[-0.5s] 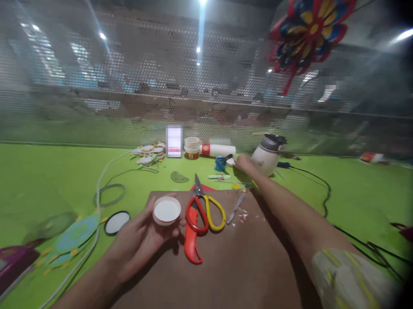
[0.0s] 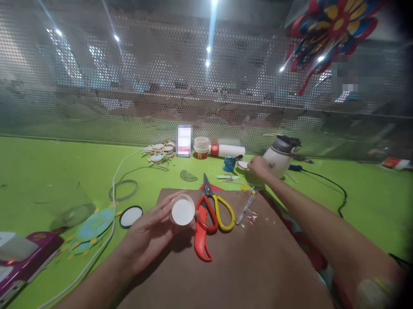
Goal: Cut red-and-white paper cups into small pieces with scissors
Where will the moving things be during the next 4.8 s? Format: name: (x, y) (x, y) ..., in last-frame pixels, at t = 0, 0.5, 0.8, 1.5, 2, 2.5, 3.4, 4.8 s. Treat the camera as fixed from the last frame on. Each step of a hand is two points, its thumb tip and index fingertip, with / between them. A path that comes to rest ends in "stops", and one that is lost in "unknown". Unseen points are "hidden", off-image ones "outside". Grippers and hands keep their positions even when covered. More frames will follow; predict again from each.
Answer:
cut paper cup base with red edge: (183, 211) (187, 215) (188, 215) (181, 205) (174, 199) (176, 200) (178, 201) (203, 167)
flat white paper cup base: (243, 165) (245, 177) stops
scissors with red and yellow handles: (210, 197) (210, 197) (210, 196) (221, 196) (231, 197) (232, 230) (231, 221) (224, 222)
left hand: (175, 202)/(183, 195) (196, 225)/(191, 203) (199, 227)/(196, 200) (193, 215)/(184, 193) (176, 199)/(174, 186) (177, 203)/(173, 186) (186, 205)/(175, 193) (207, 168)/(203, 163)
right hand: (245, 165)/(249, 162) (243, 171)/(245, 167) (221, 203)/(222, 198) unknown

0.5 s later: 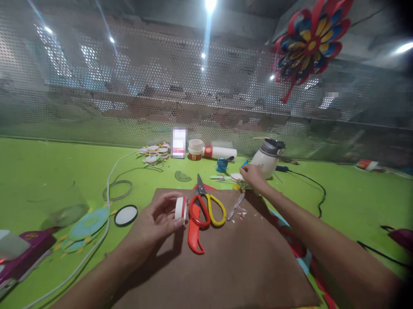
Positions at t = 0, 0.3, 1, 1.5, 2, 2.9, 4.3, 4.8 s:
cut paper cup base with red edge: (181, 210) (182, 210) (176, 202) (169, 196) (171, 196) (173, 198) (197, 168) (199, 167)
scissors with red and yellow handles: (203, 195) (203, 194) (213, 193) (222, 193) (222, 222) (222, 217) (216, 219) (216, 219)
left hand: (189, 218)/(185, 199) (192, 220)/(189, 196) (186, 210)/(179, 191) (171, 195)/(169, 184) (172, 198)/(169, 183) (180, 200)/(170, 191) (201, 169)/(197, 164) unknown
right hand: (234, 171)/(236, 167) (213, 201)/(214, 197) unknown

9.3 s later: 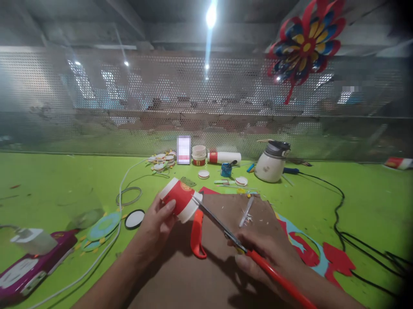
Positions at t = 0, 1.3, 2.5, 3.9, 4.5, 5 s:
red-and-white paper cup: (181, 199) (185, 202) (187, 204) (190, 204) (193, 207) (195, 210)
left hand: (178, 198)/(177, 186) (184, 203)/(181, 188) (186, 203)/(188, 196) (188, 204)/(191, 196) (192, 208)/(194, 196) (193, 210)/(196, 200)
right hand: (231, 257)/(233, 261) (228, 265)/(234, 260) (233, 263)/(227, 260) (230, 264)/(233, 263) (241, 263)/(226, 261) unknown

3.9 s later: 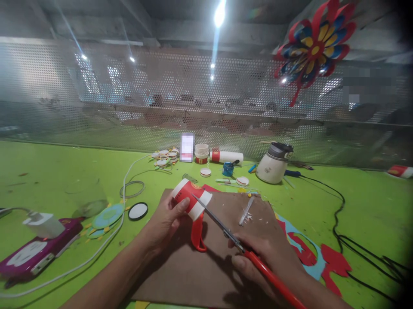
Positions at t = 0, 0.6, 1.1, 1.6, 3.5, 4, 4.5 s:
scissors with red and yellow handles: (237, 244) (233, 241) (234, 246) (235, 249) (230, 236) (235, 229) (233, 232)
red-and-white paper cup: (192, 199) (195, 202) (197, 204) (197, 204) hidden (202, 199) (203, 197)
left hand: (190, 198)/(193, 191) (194, 202)/(196, 191) (195, 204)/(198, 195) (182, 190)/(191, 186) unknown
right hand: (230, 256)/(231, 257) (240, 255)/(225, 254) unknown

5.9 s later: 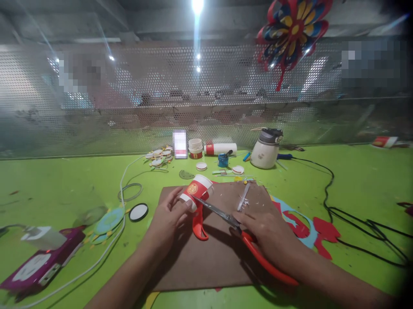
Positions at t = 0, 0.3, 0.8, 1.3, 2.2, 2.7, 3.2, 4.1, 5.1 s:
left hand: (193, 198)/(184, 187) (198, 198)/(186, 187) (199, 201)/(188, 186) (197, 198)/(192, 188) (193, 199)/(193, 195) (194, 200)/(196, 196) (194, 200)/(195, 197) (196, 200)/(197, 192) (196, 197)/(195, 189)
right hand: (240, 227)/(232, 226) (237, 229)/(231, 228) (234, 231)/(230, 228) (232, 228)/(221, 221) (233, 230)/(230, 232) (236, 230)/(233, 230) (238, 230)/(229, 227) (232, 227)/(221, 221) (231, 226)/(217, 213)

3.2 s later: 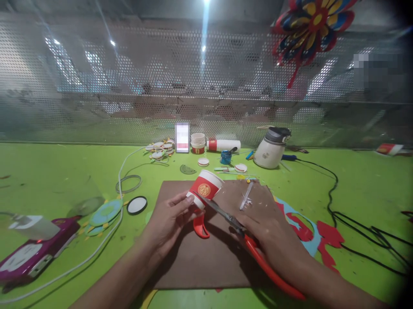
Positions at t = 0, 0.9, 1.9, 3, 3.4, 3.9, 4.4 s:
left hand: (197, 197)/(198, 194) (199, 197)/(199, 188) (200, 194)/(198, 185) (199, 190)/(196, 188) (198, 191)/(196, 191) (197, 191)/(191, 187) (200, 195)/(195, 189)
right hand: (241, 230)/(231, 226) (235, 227)/(223, 219) (234, 226)/(220, 211) (238, 231)/(221, 210) (236, 230)/(223, 214) (235, 231)/(220, 216) (238, 228)/(226, 223)

